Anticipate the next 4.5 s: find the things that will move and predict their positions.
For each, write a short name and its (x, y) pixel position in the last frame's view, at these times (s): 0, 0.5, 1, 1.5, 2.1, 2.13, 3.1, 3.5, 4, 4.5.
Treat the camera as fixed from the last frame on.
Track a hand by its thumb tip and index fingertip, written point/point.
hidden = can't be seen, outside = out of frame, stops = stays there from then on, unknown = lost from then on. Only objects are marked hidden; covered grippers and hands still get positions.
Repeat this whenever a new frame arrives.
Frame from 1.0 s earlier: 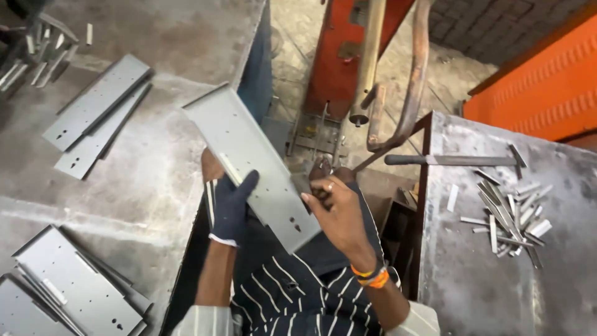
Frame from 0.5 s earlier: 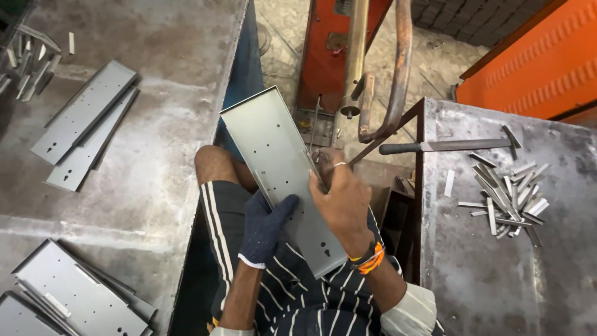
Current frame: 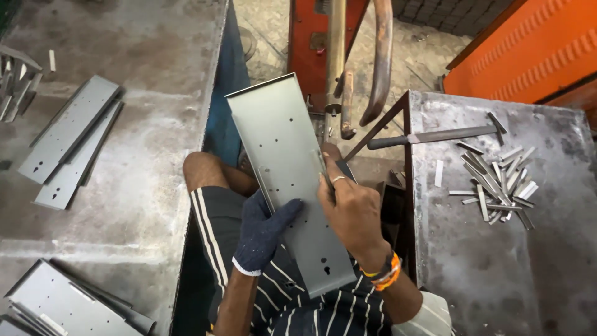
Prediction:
long gray perforated metal plate: (290, 185) (333, 173) (331, 177) (331, 141) (334, 143) (333, 150) (246, 179) (231, 199) (148, 258) (65, 330)
small flat metal strip: (326, 175) (368, 159) (365, 165) hidden hidden hidden hidden hidden (256, 204) (258, 226)
left hand: (295, 203)/(295, 191) (333, 178)/(330, 166) (329, 179)/(330, 168) (329, 142)/(328, 130) (331, 145)/(331, 128) (331, 149)/(330, 130) (250, 195)/(244, 179) (232, 211)/(227, 202) (126, 262)/(127, 259) outside
right hand: (321, 178)/(327, 156) (360, 158)/(366, 147) (358, 161)/(370, 176) (366, 168)/(372, 162) (368, 178)/(376, 175) (368, 182)/(377, 184) (278, 187)/(296, 195) (262, 227)/(276, 229) (256, 211)/(252, 207) (257, 229)/(252, 225)

